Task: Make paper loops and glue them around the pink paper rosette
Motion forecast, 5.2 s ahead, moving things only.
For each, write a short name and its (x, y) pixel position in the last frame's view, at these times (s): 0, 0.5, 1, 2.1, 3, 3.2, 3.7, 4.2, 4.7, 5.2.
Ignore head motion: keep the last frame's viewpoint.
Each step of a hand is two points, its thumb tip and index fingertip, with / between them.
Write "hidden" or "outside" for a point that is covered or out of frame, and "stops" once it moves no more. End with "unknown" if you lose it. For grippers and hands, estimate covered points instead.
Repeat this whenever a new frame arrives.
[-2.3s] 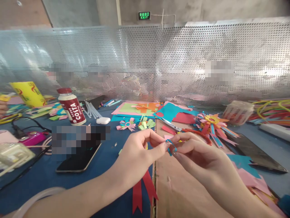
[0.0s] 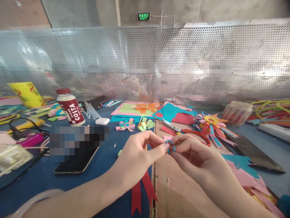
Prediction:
right hand: (174, 153)/(177, 160) (173, 153)/(173, 156) (176, 150)/(174, 152) (171, 152)/(174, 156) (168, 153)/(168, 152) (169, 153)/(168, 152) (170, 153)/(170, 152) (170, 155)/(171, 154) (175, 152)/(172, 147) (175, 155)/(174, 141)

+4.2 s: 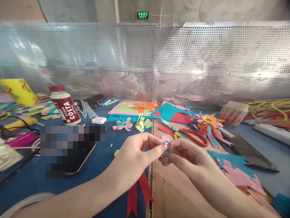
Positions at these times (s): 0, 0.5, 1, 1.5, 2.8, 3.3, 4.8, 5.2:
left hand: (166, 145)/(165, 150) (164, 144)/(163, 146) (166, 142)/(163, 146) (165, 141)/(163, 146) (168, 144)/(165, 148) (167, 143)/(165, 146) (166, 145)/(165, 148) (162, 140)/(163, 144)
right hand: (167, 155)/(168, 154) (172, 153)/(170, 148) (172, 155)/(171, 142) (172, 156)/(169, 145) (177, 152)/(178, 137) (177, 156)/(177, 147) (179, 155)/(173, 155) (177, 143)/(179, 150)

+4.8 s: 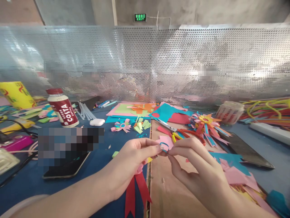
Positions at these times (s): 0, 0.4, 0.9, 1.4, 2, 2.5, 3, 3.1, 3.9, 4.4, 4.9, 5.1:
narrow blue paper strip loop: (164, 147) (167, 144) (161, 147) (160, 147) (160, 149) (159, 149) (163, 150) (164, 151) (165, 151) (163, 149) (162, 145) (159, 151)
left hand: (163, 145)/(162, 148) (159, 141)/(160, 144) (167, 148)/(167, 152) (166, 148)/(167, 153) (167, 148)/(167, 153) (166, 149)/(167, 154) (166, 150)/(165, 154) (166, 151)/(165, 156) (165, 153)/(164, 155) (164, 149)/(162, 153) (159, 146)/(160, 148) (156, 148)/(162, 151)
right hand: (176, 155)/(170, 155) (173, 143)/(176, 150) (168, 147)/(166, 154) (171, 145)/(168, 154) (172, 147)/(168, 148) (169, 152)/(165, 151) (171, 151)/(165, 152) (169, 151)/(166, 156) (169, 150)/(167, 156) (174, 143)/(172, 153) (175, 145)/(170, 147) (174, 145)/(170, 159)

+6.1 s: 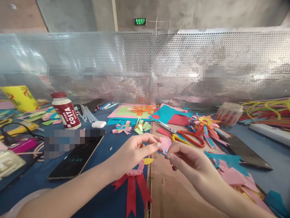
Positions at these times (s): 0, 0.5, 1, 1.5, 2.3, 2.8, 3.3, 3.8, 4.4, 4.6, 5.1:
narrow blue paper strip loop: (163, 151) (163, 149) (162, 149) (161, 151) (160, 153) (161, 150) (154, 139) (124, 141) stops
left hand: (160, 144)/(161, 154) (161, 141)/(161, 152) (160, 142)/(159, 153) (161, 144)/(157, 156) (159, 145)/(155, 158) (160, 145)/(157, 151) (150, 137)/(149, 141) (131, 133)/(128, 136) (162, 156)/(166, 158) (162, 155)/(165, 161) (157, 156)/(159, 164)
right hand: (168, 154)/(170, 164) (170, 152)/(170, 161) (167, 153)/(170, 164) (166, 156)/(168, 166) (165, 158)/(167, 169) (166, 153)/(168, 163) (169, 147)/(163, 148) (168, 148)/(171, 163) (164, 154)/(166, 167) (163, 155)/(166, 170) (161, 156)/(165, 170)

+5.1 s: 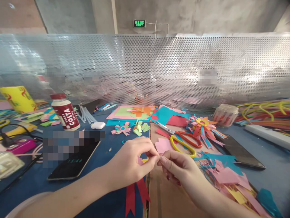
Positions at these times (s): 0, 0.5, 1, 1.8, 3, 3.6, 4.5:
left hand: (156, 156)/(158, 164) (158, 154)/(159, 159) (158, 157)/(163, 160) (161, 164)/(170, 167) (162, 168)/(170, 172) (163, 169)/(171, 172) (167, 175)/(175, 176)
right hand: (160, 156)/(163, 170) (160, 155)/(165, 170) (162, 158)/(162, 170) (165, 173)/(167, 185) (164, 176)/(167, 188) (165, 176)/(167, 188) (162, 186)/(170, 198)

